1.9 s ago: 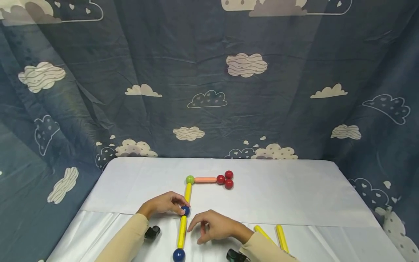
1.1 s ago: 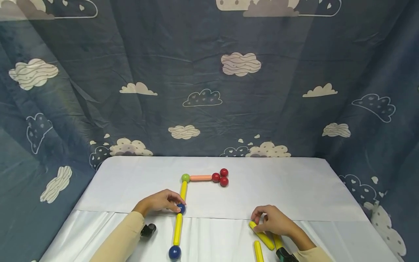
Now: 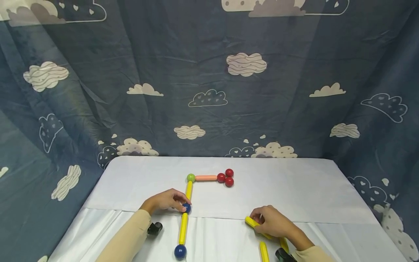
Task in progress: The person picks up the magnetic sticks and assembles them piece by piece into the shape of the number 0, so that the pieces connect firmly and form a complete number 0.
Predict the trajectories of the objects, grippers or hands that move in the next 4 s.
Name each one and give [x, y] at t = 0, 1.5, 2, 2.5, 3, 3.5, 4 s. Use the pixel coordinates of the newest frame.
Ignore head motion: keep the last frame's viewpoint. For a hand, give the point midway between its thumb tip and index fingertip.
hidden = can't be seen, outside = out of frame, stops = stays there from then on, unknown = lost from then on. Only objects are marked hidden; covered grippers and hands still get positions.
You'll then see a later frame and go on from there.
yellow magnetic stick: [259, 228] [204, 250] stops
right hand: [257, 225] [204, 248] [201, 248] [202, 248] [215, 216] [234, 183] [233, 182]

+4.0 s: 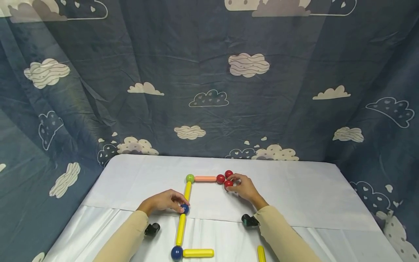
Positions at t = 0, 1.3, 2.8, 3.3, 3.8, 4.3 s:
red magnetic ball: [228, 185] [229, 185] [225, 209] [221, 244] [220, 252] [220, 253]
left hand: [193, 207] [187, 241] [187, 248] stops
right hand: [233, 184] [233, 183] [229, 207] [226, 241] [225, 249] [225, 250]

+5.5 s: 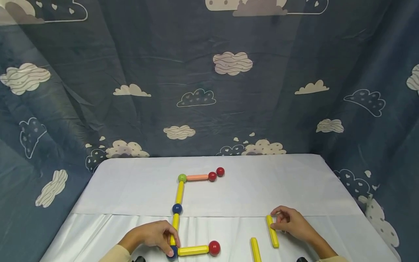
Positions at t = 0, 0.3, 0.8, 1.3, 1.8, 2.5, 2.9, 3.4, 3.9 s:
yellow magnetic stick: [272, 231] [272, 231] [272, 231] [271, 232] [271, 232] [272, 226] [259, 218] [232, 209] [218, 219]
left hand: [183, 248] [183, 248] [183, 238] [206, 240] [218, 244] stops
right hand: [275, 219] [272, 219] [271, 220] [271, 220] [272, 220] [273, 214] [260, 206] [233, 198] [220, 208]

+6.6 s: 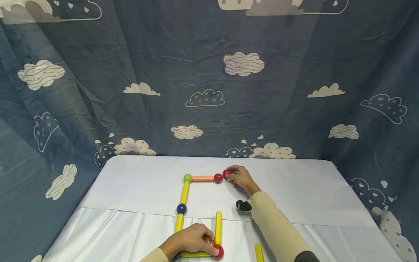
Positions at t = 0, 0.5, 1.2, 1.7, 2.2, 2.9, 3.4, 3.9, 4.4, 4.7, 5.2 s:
red magnetic ball: [227, 174] [230, 177] [225, 194] [220, 204] [218, 206] stops
right hand: [232, 172] [234, 175] [228, 192] [223, 202] [221, 203] [221, 206] [224, 205] [245, 215] [260, 232] [261, 241] [261, 246]

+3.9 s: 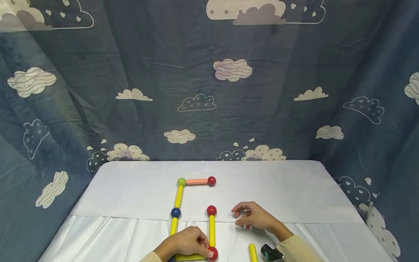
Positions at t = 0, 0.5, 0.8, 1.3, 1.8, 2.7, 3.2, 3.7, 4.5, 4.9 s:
yellow magnetic stick: [253, 255] [253, 255] [253, 255] [254, 255] [253, 242] [221, 199] [215, 194] [211, 194] stops
right hand: [238, 216] [253, 232] [254, 241] [255, 245] [248, 228] [224, 187] [219, 183] [218, 184] [219, 181] [219, 181]

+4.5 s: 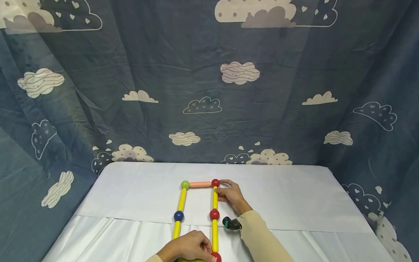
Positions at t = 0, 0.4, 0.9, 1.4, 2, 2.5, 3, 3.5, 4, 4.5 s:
left hand: [217, 256] [217, 255] [189, 184] [193, 183] [194, 181] [193, 181] [188, 201] [189, 205] stops

